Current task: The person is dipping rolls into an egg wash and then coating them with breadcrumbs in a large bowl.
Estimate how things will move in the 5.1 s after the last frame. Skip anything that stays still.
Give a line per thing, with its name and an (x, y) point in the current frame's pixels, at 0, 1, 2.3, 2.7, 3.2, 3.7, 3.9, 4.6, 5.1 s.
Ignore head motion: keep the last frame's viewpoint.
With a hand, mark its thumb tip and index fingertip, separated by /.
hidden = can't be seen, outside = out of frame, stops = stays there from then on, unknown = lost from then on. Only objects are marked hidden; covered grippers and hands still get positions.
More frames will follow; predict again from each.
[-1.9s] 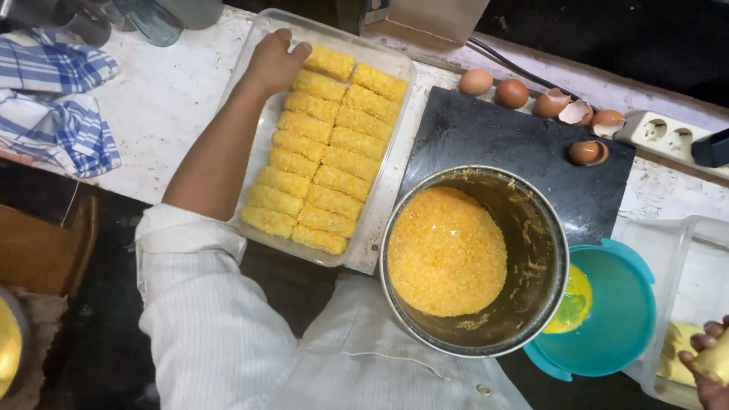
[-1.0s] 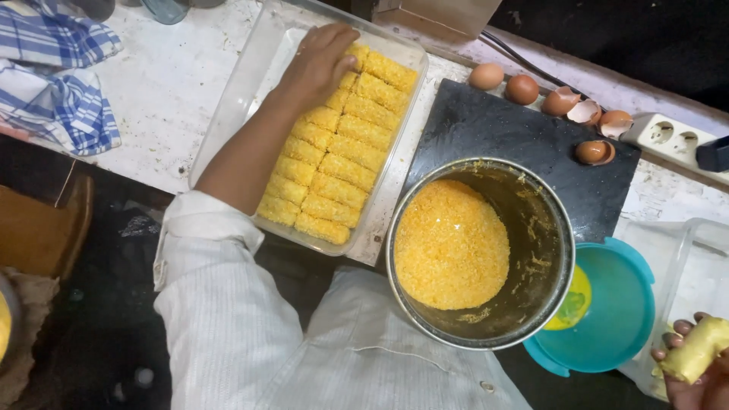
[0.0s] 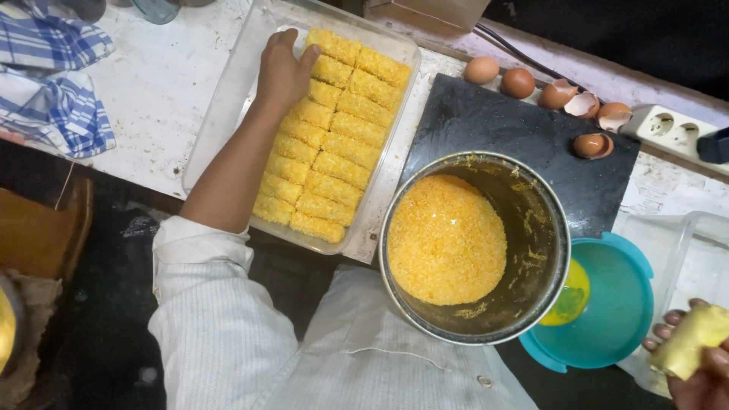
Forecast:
yellow crepe roll: (691, 341) (631, 336) (601, 299) (571, 275) (531, 282) (535, 287) (526, 280) (537, 283) (550, 292)
left hand: (317, 49)/(294, 36) (281, 184)/(270, 179) (293, 217)/(280, 223) (484, 250)/(451, 226) (530, 250)/(512, 233) (525, 245)/(503, 238) (530, 246)/(507, 239) (522, 241)/(501, 237) (520, 239)/(502, 238)
right hand: (709, 343)/(692, 303) (638, 336)/(618, 293) (607, 305)/(612, 272) (586, 300)/(597, 272) (544, 305)/(560, 277) (554, 305)/(567, 285) (545, 306)/(567, 288) (560, 309)/(574, 291) (580, 301)/(569, 279)

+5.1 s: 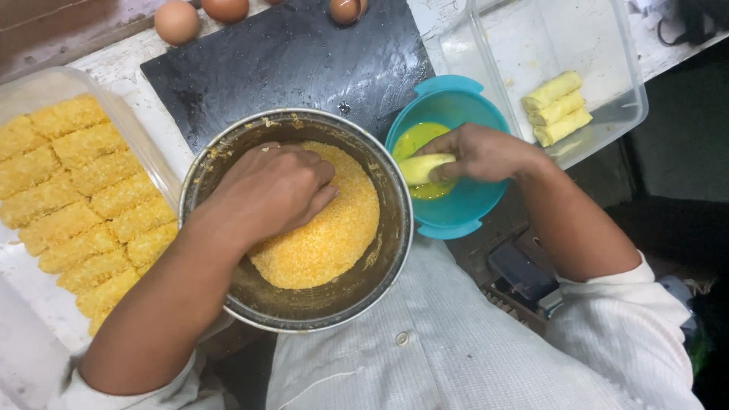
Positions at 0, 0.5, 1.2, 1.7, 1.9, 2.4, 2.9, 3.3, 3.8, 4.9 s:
yellow crepe roll: (426, 169) (433, 162) (491, 155) (329, 251) (331, 248) (331, 248) (331, 248) (331, 248) hidden hidden
left hand: (327, 189)/(320, 195) (324, 190)/(312, 197) (303, 185)/(297, 192) (300, 185)/(310, 168) (351, 178)/(346, 175) (365, 190)/(363, 181) (368, 186)/(369, 177) (373, 200)/(369, 185) (321, 256)/(347, 246) (372, 230)/(368, 225)
right hand: (436, 174)/(418, 158) (421, 182)/(406, 157) (496, 173)/(481, 137) (360, 292)/(352, 283) (412, 256)/(400, 248) (495, 181)/(488, 155) (445, 201)/(439, 187) (447, 214)/(436, 194) (451, 213)/(439, 191) (459, 194)/(449, 170)

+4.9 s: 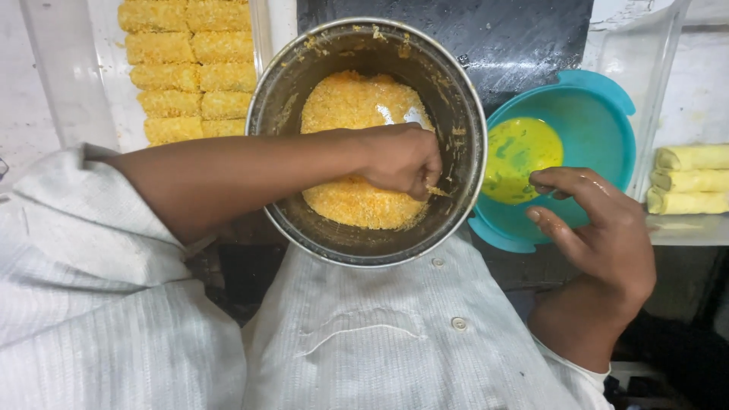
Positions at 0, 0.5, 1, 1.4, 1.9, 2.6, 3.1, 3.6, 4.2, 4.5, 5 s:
yellow crepe roll: hidden hidden hidden hidden hidden (370, 222) (386, 205) (383, 207) (394, 150) (399, 162) (387, 179)
left hand: (423, 201)/(422, 194) (384, 227)/(390, 218) (444, 249)/(453, 236) (566, 177)/(569, 177) (411, 145)/(388, 140) (355, 225)/(349, 198) (372, 232)/(399, 182) (362, 236)/(390, 180) (384, 184)/(393, 133) (389, 187)/(394, 149) (429, 180)/(407, 172)
right hand: (533, 211)/(537, 182) (520, 206)/(522, 172) (518, 205)/(520, 169) (591, 190)/(596, 170) (581, 177)/(592, 152) (523, 195)/(534, 154) (519, 207)/(529, 161) (514, 204)/(520, 159) stops

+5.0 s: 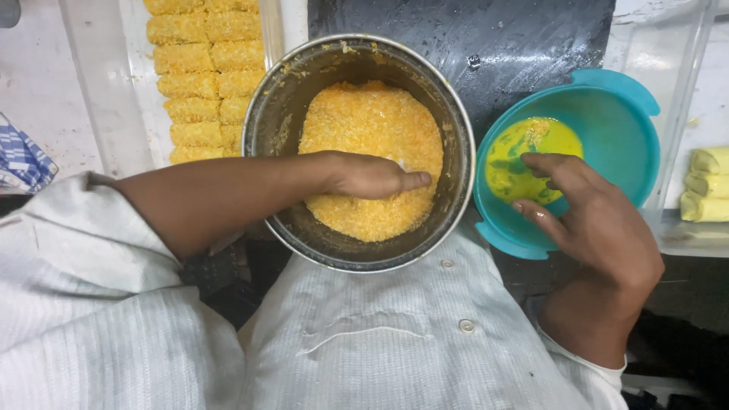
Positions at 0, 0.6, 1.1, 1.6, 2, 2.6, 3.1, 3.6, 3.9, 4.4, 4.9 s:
yellow crepe roll: (393, 182) (377, 177) (403, 158) (399, 161) (407, 172) (353, 170) (80, 134) (133, 162) (143, 167) (148, 156) (156, 151)
left hand: (431, 184)/(414, 174) (402, 141)/(384, 140) (393, 184)/(393, 154) (379, 164)/(389, 156) (415, 199)/(411, 158) (358, 190)/(369, 127) (124, 125)/(100, 105) (154, 160)/(138, 169) (160, 160)/(142, 156) (150, 152)/(150, 148) (152, 179)/(165, 172)
right hand: (521, 208)/(524, 162) (521, 210)/(525, 162) (521, 208)/(525, 162) (517, 209)/(521, 161) (516, 208)/(518, 158) (512, 215)/(513, 162) (528, 207)/(533, 153) (503, 201)/(510, 150) (501, 198)/(508, 148) (500, 198)/(513, 148) (499, 201)/(507, 149)

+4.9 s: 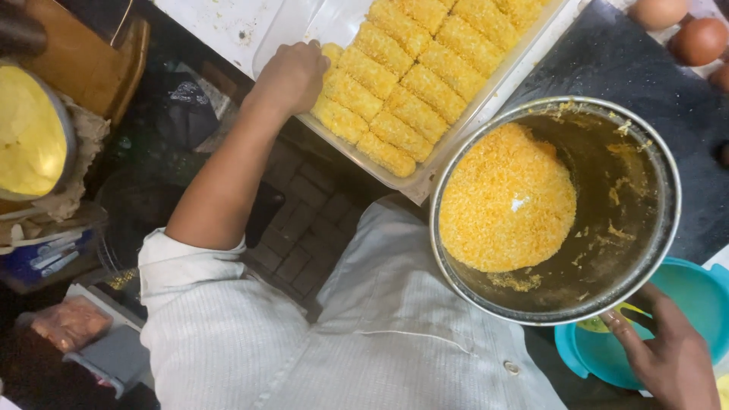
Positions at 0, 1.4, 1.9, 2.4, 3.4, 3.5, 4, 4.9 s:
yellow crepe roll: hidden outside outside (715, 376) (634, 287) (602, 292) (590, 292) (635, 295)
right hand: (606, 317)/(631, 280) outside unknown

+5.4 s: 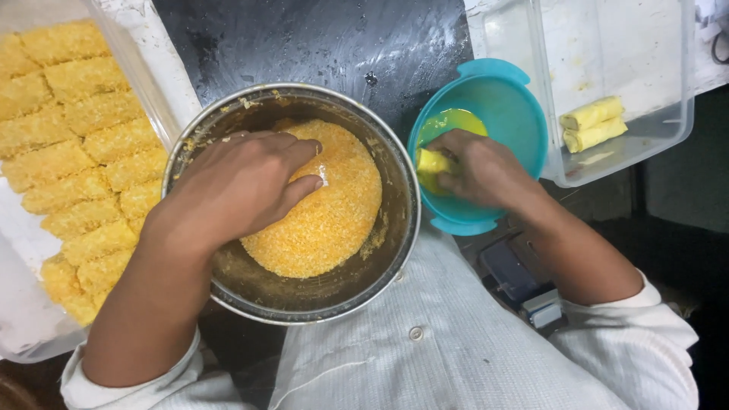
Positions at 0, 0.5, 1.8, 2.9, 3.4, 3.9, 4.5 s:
yellow crepe roll: (432, 162) (436, 147) (454, 161) (439, 152) (459, 145) (553, 178) (300, 231)
left hand: (316, 183)/(308, 162) (315, 185)/(311, 155) (312, 182)/(300, 166) (306, 185)/(282, 180) (303, 185)/(279, 182) (305, 189)/(285, 180) (255, 167)/(274, 163)
right hand: (440, 174)/(434, 143) (442, 166)/(445, 128) (463, 166)/(450, 145) (437, 169)/(438, 142) (454, 155)/(452, 124) (543, 182)/(501, 139) (328, 244)/(314, 224)

